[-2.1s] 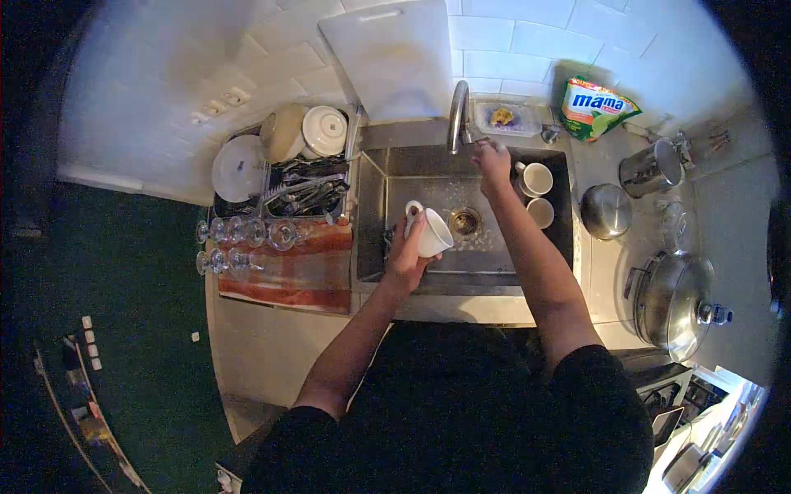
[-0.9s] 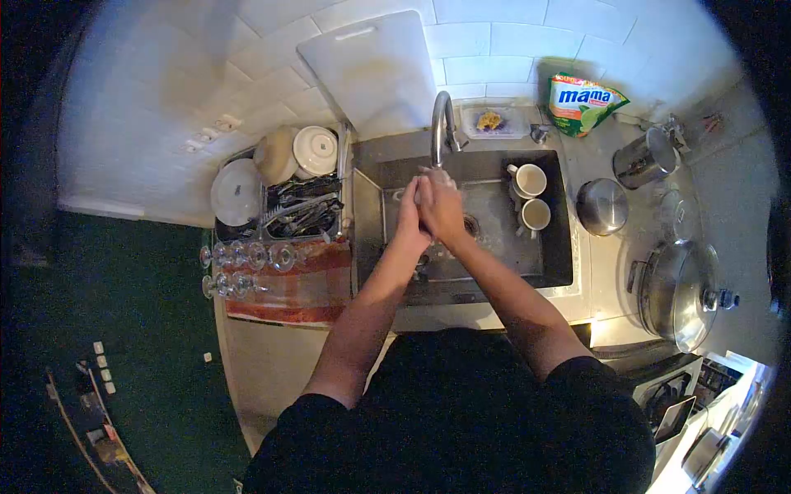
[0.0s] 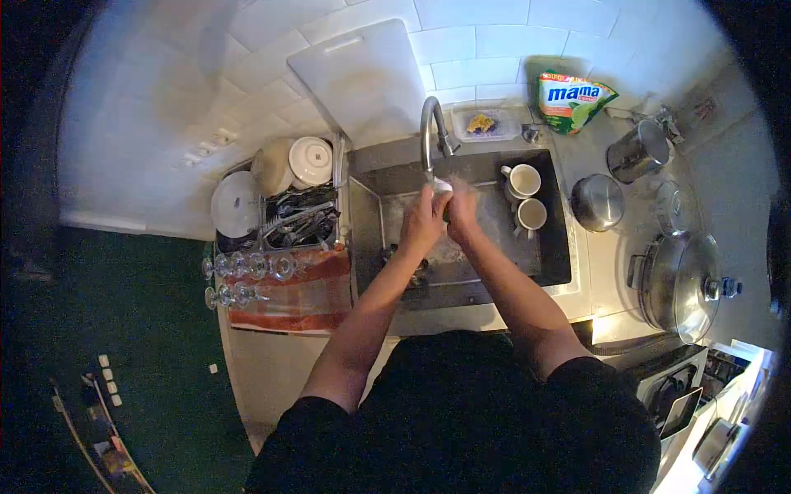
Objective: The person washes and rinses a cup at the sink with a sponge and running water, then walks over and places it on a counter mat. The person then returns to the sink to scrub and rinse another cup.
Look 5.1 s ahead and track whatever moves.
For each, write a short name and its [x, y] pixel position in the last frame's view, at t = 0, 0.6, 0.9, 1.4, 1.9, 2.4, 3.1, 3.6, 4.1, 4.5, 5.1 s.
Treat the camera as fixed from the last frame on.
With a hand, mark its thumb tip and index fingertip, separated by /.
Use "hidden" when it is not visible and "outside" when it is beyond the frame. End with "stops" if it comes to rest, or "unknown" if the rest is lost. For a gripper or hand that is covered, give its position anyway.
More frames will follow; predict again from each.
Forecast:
white ceramic cup: [441, 193] [439, 191] [436, 191] [458, 195] [439, 198] [430, 199] [425, 200] [435, 214] [429, 195] [430, 201] [433, 203]
left hand: [446, 191]/[436, 195] [443, 193]/[440, 196] [426, 176]/[431, 185] [440, 180]/[439, 186] [437, 186]/[440, 181] [418, 189]/[437, 192] [416, 187]/[434, 188] [424, 187]/[440, 193] [416, 187]/[431, 186] [414, 185]/[434, 190] [423, 196]/[428, 191]
right hand: [451, 180]/[439, 189] [441, 183]/[437, 182] [434, 186]/[442, 171] [477, 184]/[463, 185] [447, 188]/[442, 190] [430, 186]/[434, 185] [432, 186]/[440, 184] [433, 185]/[436, 187] [433, 194]/[447, 172] [434, 225]/[429, 219] [435, 185]/[440, 194]

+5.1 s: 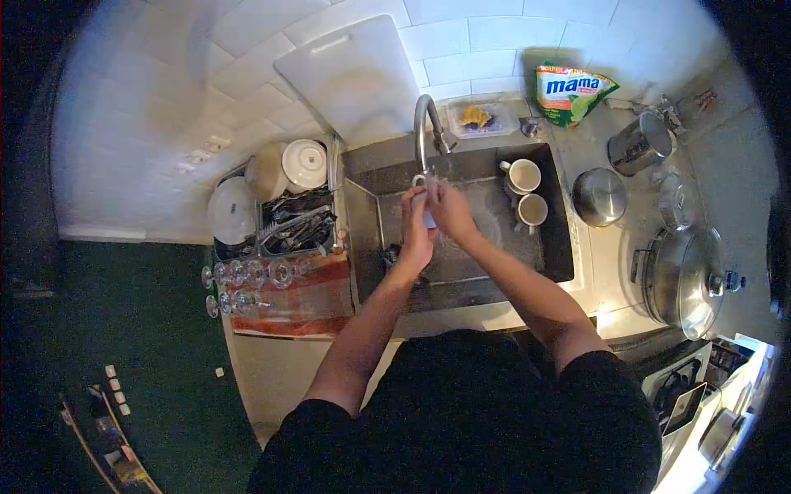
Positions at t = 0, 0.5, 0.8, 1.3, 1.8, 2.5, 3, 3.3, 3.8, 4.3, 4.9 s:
white ceramic cup: [426, 204] [426, 194] [428, 202] [428, 192] [434, 193] [437, 199] [442, 193] [437, 195] [441, 202] [435, 199] [435, 208]
left hand: [417, 197]/[421, 191] [410, 189]/[427, 190] [435, 201]/[428, 187] [412, 184]/[422, 181] [420, 181]/[440, 186] [431, 187]/[440, 200] [431, 179]/[446, 189] [427, 184]/[440, 188] [443, 217]/[437, 184] [420, 185]/[439, 194] [424, 195]/[442, 196]
right hand: [428, 185]/[434, 193] [433, 188]/[433, 194] [442, 178]/[436, 195] [430, 198]/[436, 187] [442, 177]/[442, 193] [443, 190]/[442, 197] [447, 188]/[446, 191] [445, 196]/[442, 198] [458, 174]/[441, 188] [439, 197]/[441, 199] [442, 201]/[443, 194]

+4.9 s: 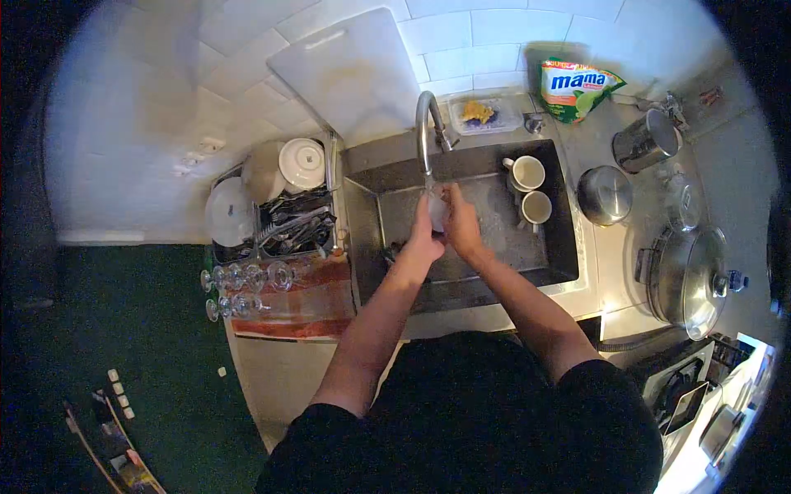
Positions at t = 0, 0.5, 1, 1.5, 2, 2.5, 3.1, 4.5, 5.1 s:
white ceramic cup: [436, 209] [436, 201] [419, 224] [404, 232] [419, 236] [457, 240] [454, 248] [340, 324] [251, 414]
left hand: [425, 195]/[443, 195] [423, 190]/[434, 190] [394, 212]/[410, 207] [391, 218]/[398, 214] [399, 228]/[418, 222] [471, 276]/[470, 231] [461, 273]/[449, 237] [316, 415]/[309, 408] [307, 482]/[301, 477]
right hand: [444, 201]/[444, 194] [449, 200]/[445, 186] [476, 169]/[460, 133] [474, 192]/[478, 166] [441, 265]/[434, 248] [480, 243]/[480, 241] [472, 253]/[473, 250] [354, 352]/[359, 345] [261, 427]/[256, 417]

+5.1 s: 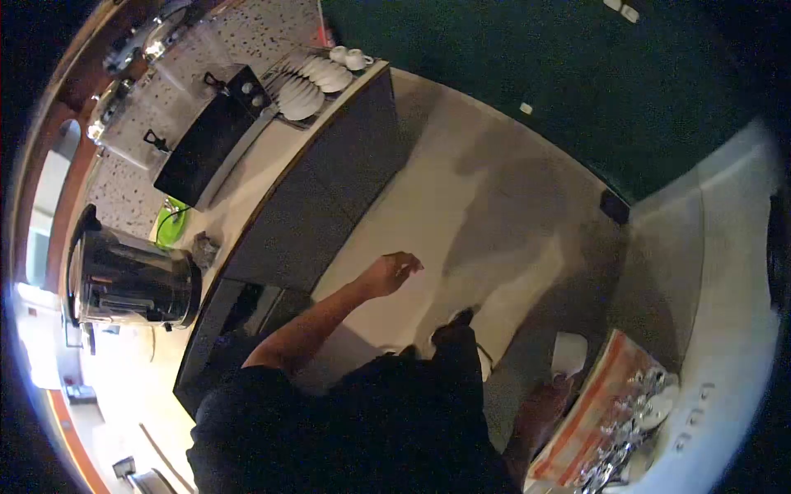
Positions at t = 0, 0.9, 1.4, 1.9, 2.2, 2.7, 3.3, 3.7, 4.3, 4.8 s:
white ceramic cup: [569, 354] [425, 22] [340, 18] [321, 41] [322, 45] [324, 46] [322, 48] [322, 48] [322, 48] hidden
left hand: [403, 272]/[416, 269] [350, 284]/[351, 287] [328, 183]/[328, 183] [394, 186]/[397, 190] [390, 176]/[391, 183] [385, 171]/[386, 177] [390, 169]/[389, 179] [435, 179]/[437, 186] [507, 232]/[508, 238] [531, 275]/[531, 278]
right hand: [555, 381]/[563, 371] [447, 30]/[445, 37] [354, 16]/[356, 25] [331, 37]/[336, 46] [331, 42]/[337, 48] [334, 44]/[337, 49] [340, 39]/[343, 42] [410, 64]/[414, 65] [384, 135]/[385, 134] [379, 192]/[376, 189]

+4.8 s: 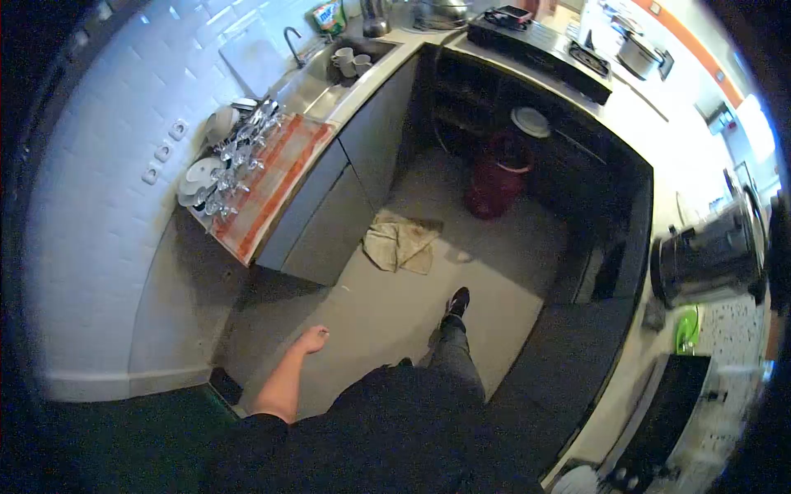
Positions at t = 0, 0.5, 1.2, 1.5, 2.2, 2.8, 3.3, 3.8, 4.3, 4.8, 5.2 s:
white ceramic cup: [361, 63] [361, 63] [361, 63] [361, 63] [366, 77] [364, 65] [335, 68] [315, 84] [315, 72] [308, 62] [314, 71]
left hand: [328, 335]/[327, 332] [337, 318]/[336, 319] [333, 245]/[334, 250] [324, 246]/[326, 249] [342, 158]/[339, 156] [320, 74]/[314, 75] [321, 61]/[340, 64] [305, 78]/[313, 82] [302, 66]/[311, 69] [306, 52]/[306, 60] [302, 63]/[309, 68]
right hand: [483, 413]/[485, 415] [542, 259]/[543, 267] [425, 97]/[429, 100] [373, 48]/[376, 50] [370, 77]/[372, 83] [367, 65]/[371, 70] [340, 65]/[339, 68] [319, 62]/[320, 69] [309, 52]/[309, 56] [310, 52]/[312, 57] [310, 50]/[309, 51]

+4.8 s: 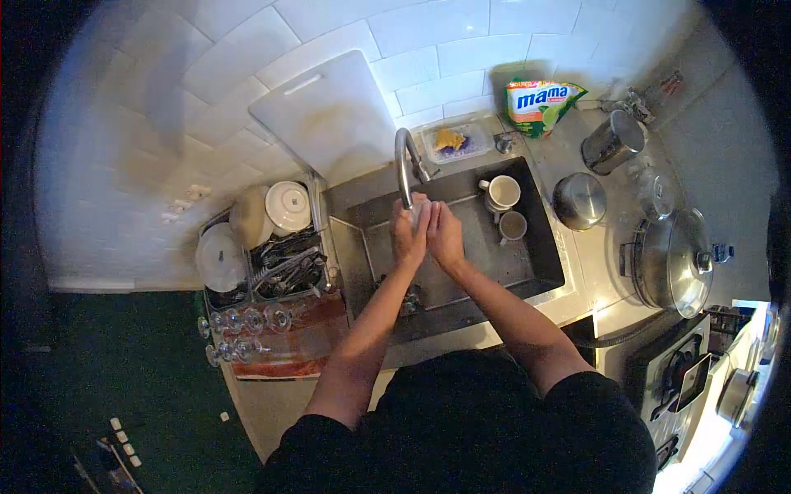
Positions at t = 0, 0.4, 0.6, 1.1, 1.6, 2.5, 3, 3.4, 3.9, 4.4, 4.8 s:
white ceramic cup: [418, 214] [420, 229] [423, 229] [419, 215] [410, 222] [415, 219] [418, 227] [413, 223] [424, 228] [414, 234] [414, 230]
left hand: [421, 204]/[420, 201] [407, 209]/[415, 217] [407, 209]/[419, 216] [414, 208]/[410, 208] [394, 208]/[415, 216] [394, 211]/[409, 209] [399, 216]/[416, 213] [407, 217]/[413, 212] [412, 218]/[428, 222] [397, 226]/[419, 225] [402, 221]/[417, 219]
right hand: [431, 205]/[431, 210] [442, 182]/[444, 172] [438, 176]/[441, 166] [424, 213]/[431, 217] [404, 222]/[417, 216] [405, 228]/[407, 216] [416, 234]/[417, 227] [421, 209]/[423, 215] [429, 211]/[430, 216] [415, 236]/[420, 238] [417, 223]/[418, 210]

